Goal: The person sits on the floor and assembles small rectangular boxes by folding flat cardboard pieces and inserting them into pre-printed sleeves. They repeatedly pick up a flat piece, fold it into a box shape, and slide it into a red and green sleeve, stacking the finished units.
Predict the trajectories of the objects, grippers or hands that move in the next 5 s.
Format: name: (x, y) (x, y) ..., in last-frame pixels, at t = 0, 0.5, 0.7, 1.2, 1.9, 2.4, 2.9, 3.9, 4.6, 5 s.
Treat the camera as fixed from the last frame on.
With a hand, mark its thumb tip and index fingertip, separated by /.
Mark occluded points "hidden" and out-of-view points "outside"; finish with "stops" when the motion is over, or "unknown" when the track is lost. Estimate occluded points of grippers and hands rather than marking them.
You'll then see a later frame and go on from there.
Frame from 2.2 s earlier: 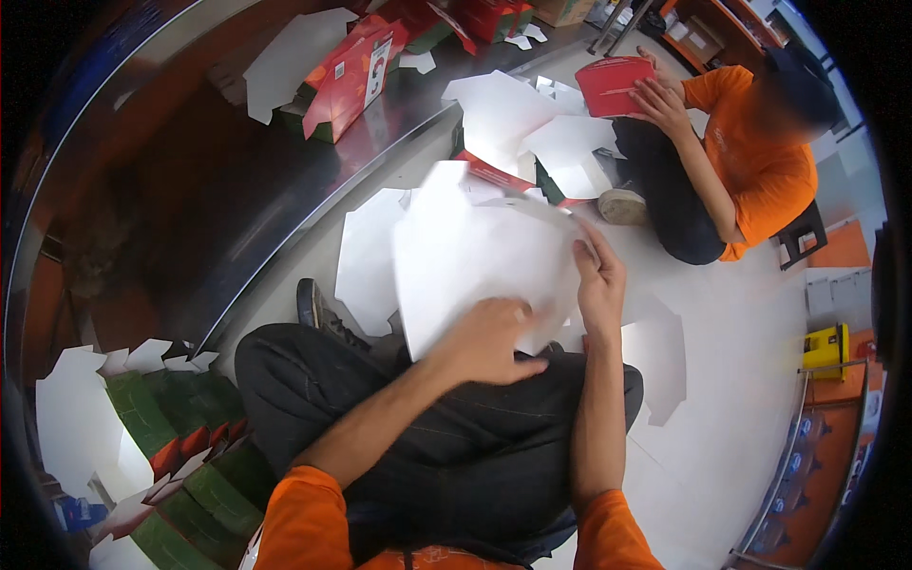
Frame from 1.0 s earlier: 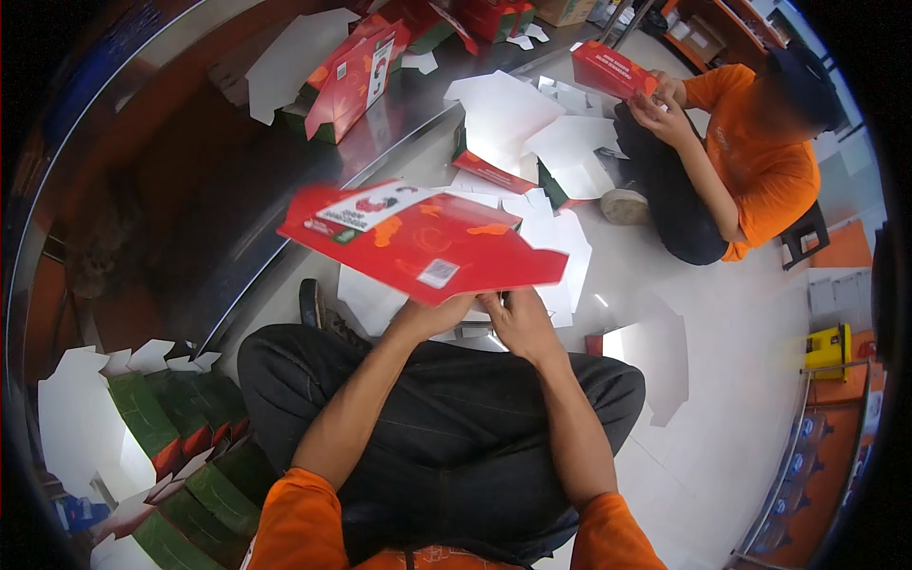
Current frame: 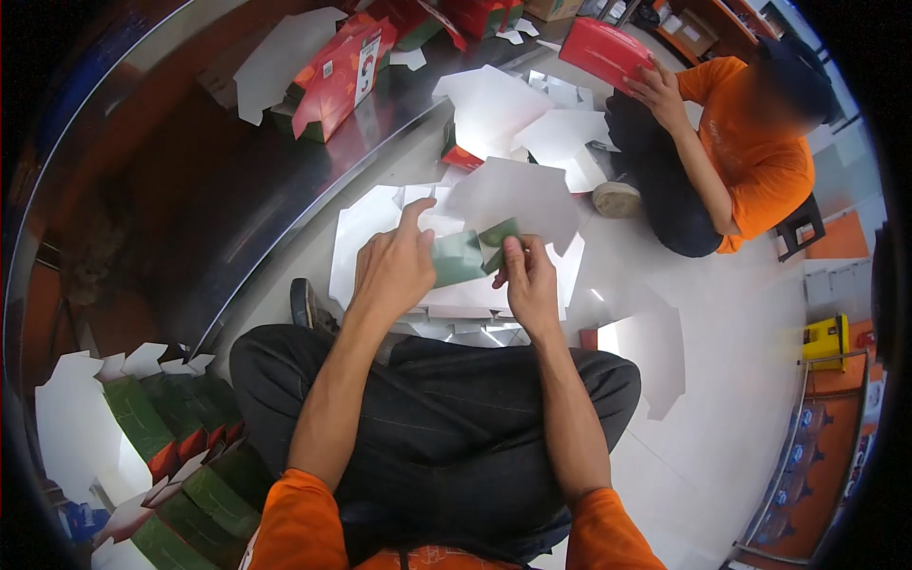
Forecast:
red and green cardboard box, white inside: (484, 242) (462, 239) (485, 206) (677, 359) (639, 346) (643, 341) (639, 334) stops
red and green cardboard box, white inside: (428, 249) (428, 249) (428, 249) (428, 249) (498, 272) (506, 278) (511, 268) (486, 274) (431, 228) (460, 255)
left hand: (428, 238)/(428, 206) (449, 250)/(464, 215) (499, 294)/(518, 268) (478, 316)/(476, 290) (451, 295)/(453, 293) (463, 283)/(468, 275) (459, 273)/(466, 265) (471, 288)/(479, 286) (457, 214)/(452, 205) (480, 239)/(471, 206)
right hand: (505, 243)/(503, 250) (465, 277)/(476, 234) (522, 253)/(534, 216) (679, 404)/(698, 383) (658, 396)/(673, 399) (654, 386)/(657, 393) (538, 256)/(537, 240) (506, 280)/(504, 273) (465, 319)/(471, 265) (486, 307)/(493, 260)

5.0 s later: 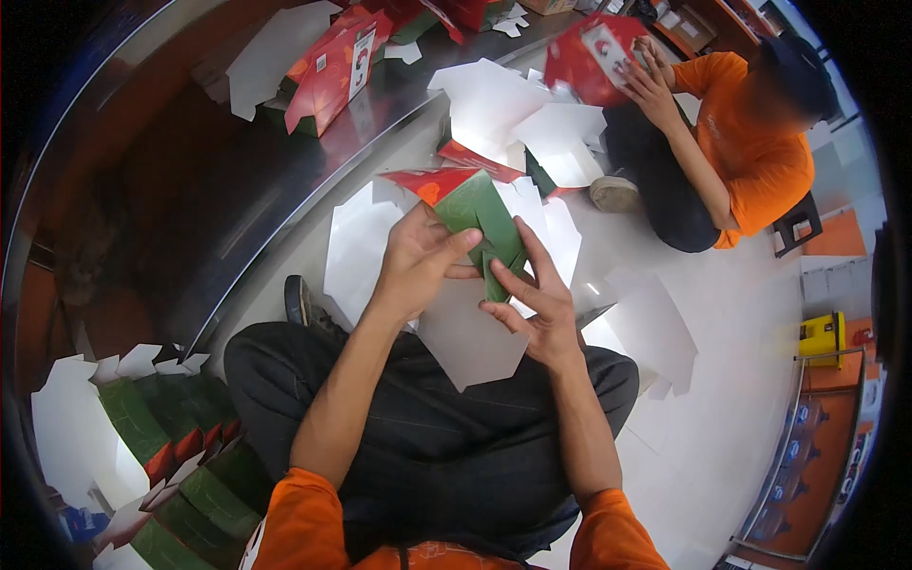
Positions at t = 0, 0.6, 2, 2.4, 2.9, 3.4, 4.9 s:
red and green cardboard box, white inside: (467, 256) (472, 249) (464, 251) (472, 252) (479, 246) (501, 250) (676, 288)
left hand: (480, 234)/(470, 200) (485, 243)/(480, 212) (460, 225)/(460, 209) (483, 250)/(477, 216) (509, 270)/(506, 228) (478, 282)/(484, 264) (476, 298)/(481, 270)
right hand: (485, 304)/(493, 256) (493, 290)/(498, 258) (520, 296)/(507, 257) (492, 302)/(496, 255) (499, 286)/(534, 227) (522, 260)/(530, 254) (672, 348)/(692, 313)

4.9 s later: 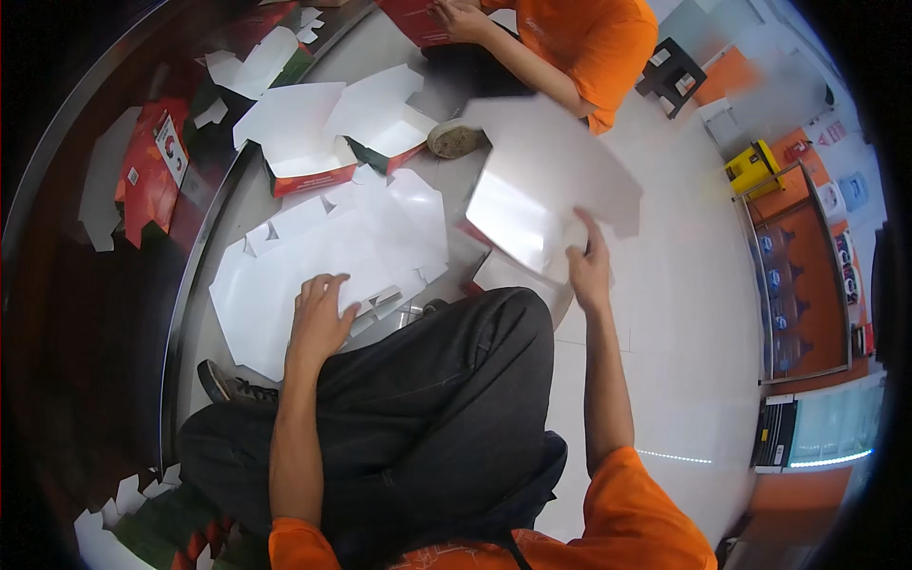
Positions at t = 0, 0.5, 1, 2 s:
red and green cardboard box, white inside: (542, 192) (536, 254) (536, 249) (559, 255)
flat white cardboard blank with green flaps: (335, 256) (335, 256) (313, 271) (321, 267)
left hand: (351, 303)/(344, 276) (348, 305)/(349, 298) (338, 302)/(340, 299) (333, 294)/(335, 288)
right hand: (570, 251)/(575, 208) (543, 297)/(545, 295) (570, 273)/(570, 258) (574, 277)/(587, 259)

